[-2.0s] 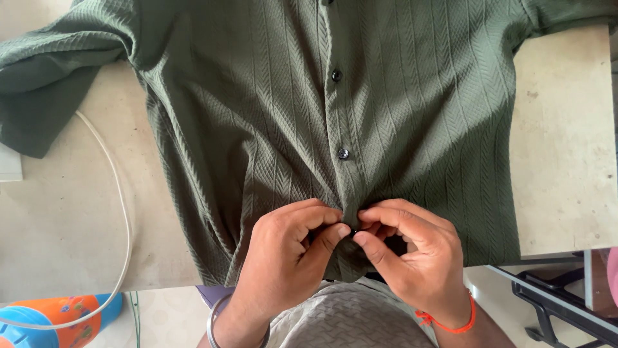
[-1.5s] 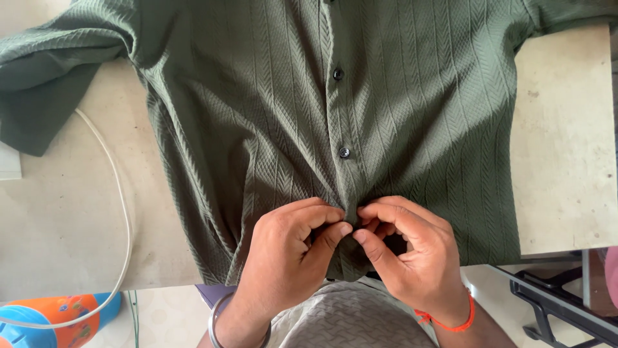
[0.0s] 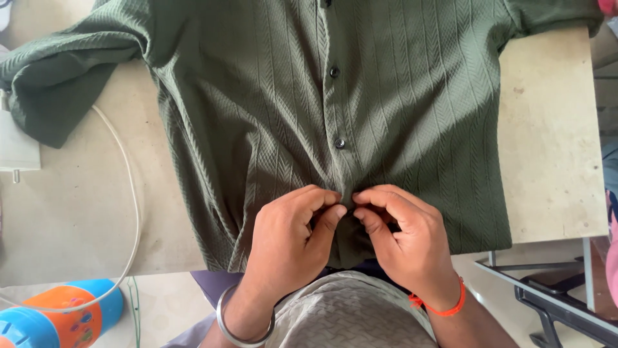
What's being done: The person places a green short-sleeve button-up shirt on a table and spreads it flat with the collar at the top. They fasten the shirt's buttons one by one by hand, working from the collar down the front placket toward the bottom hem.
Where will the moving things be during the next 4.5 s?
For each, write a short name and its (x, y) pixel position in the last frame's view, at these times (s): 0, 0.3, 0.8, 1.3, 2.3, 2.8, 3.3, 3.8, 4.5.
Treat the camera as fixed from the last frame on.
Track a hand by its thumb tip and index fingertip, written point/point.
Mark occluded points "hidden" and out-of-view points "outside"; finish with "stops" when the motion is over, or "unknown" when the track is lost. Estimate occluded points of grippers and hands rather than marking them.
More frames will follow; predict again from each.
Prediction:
green button-up shirt: (340, 143) (337, 141) (338, 114) (321, 73) (324, 102) (327, 113) (327, 113) (330, 109) (331, 108)
left hand: (342, 207)/(336, 201) (329, 206)/(321, 165) (338, 173)/(343, 112) (318, 121)/(312, 47) (311, 260)/(310, 244) (328, 262)/(317, 262) (335, 267)/(329, 261) (334, 263)/(330, 250) (338, 260)/(336, 249)
right hand: (362, 206)/(362, 194) (362, 211)/(370, 171) (360, 177)/(365, 108) (344, 133)/(350, 64) (324, 264)/(341, 248) (355, 261)/(357, 251) (366, 268)/(361, 255) (366, 259)/(368, 247) (364, 264)/(364, 262)

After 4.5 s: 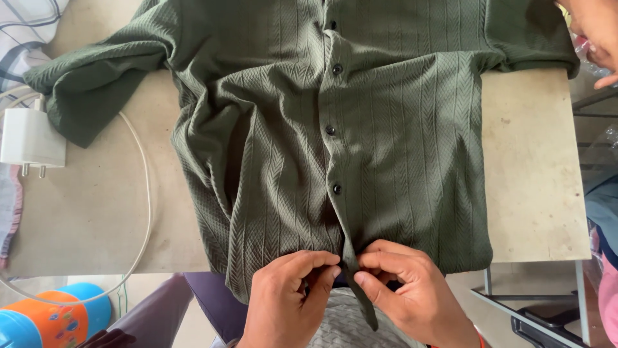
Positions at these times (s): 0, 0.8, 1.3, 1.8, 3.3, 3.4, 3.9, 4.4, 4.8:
left hand: (335, 272)/(333, 261) (331, 274)/(336, 265) (334, 279)/(352, 242) (336, 282)/(358, 249) (340, 269)/(342, 254) (339, 270)/(344, 256) (342, 268)/(336, 259) (341, 269)/(333, 269) (341, 269)/(333, 268)
right hand: (361, 278)/(361, 276) (354, 284)/(357, 270) (348, 281)/(357, 265) (353, 272)/(357, 260) (358, 270)/(360, 257) (356, 271)/(360, 257) (365, 264)/(369, 251) (366, 273)/(368, 268) (366, 275)/(367, 268)

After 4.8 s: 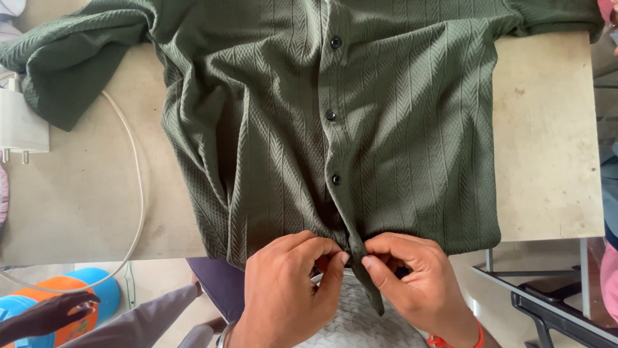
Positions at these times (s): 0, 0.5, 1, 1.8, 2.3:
left hand: (342, 256)/(334, 255) (341, 255)/(334, 256) (340, 264)/(337, 257) (336, 264)/(332, 264) (346, 270)/(341, 272)
right hand: (368, 260)/(369, 254) (362, 267)/(362, 256) (362, 270)/(362, 257) (357, 273)/(363, 257) (340, 281)/(362, 255)

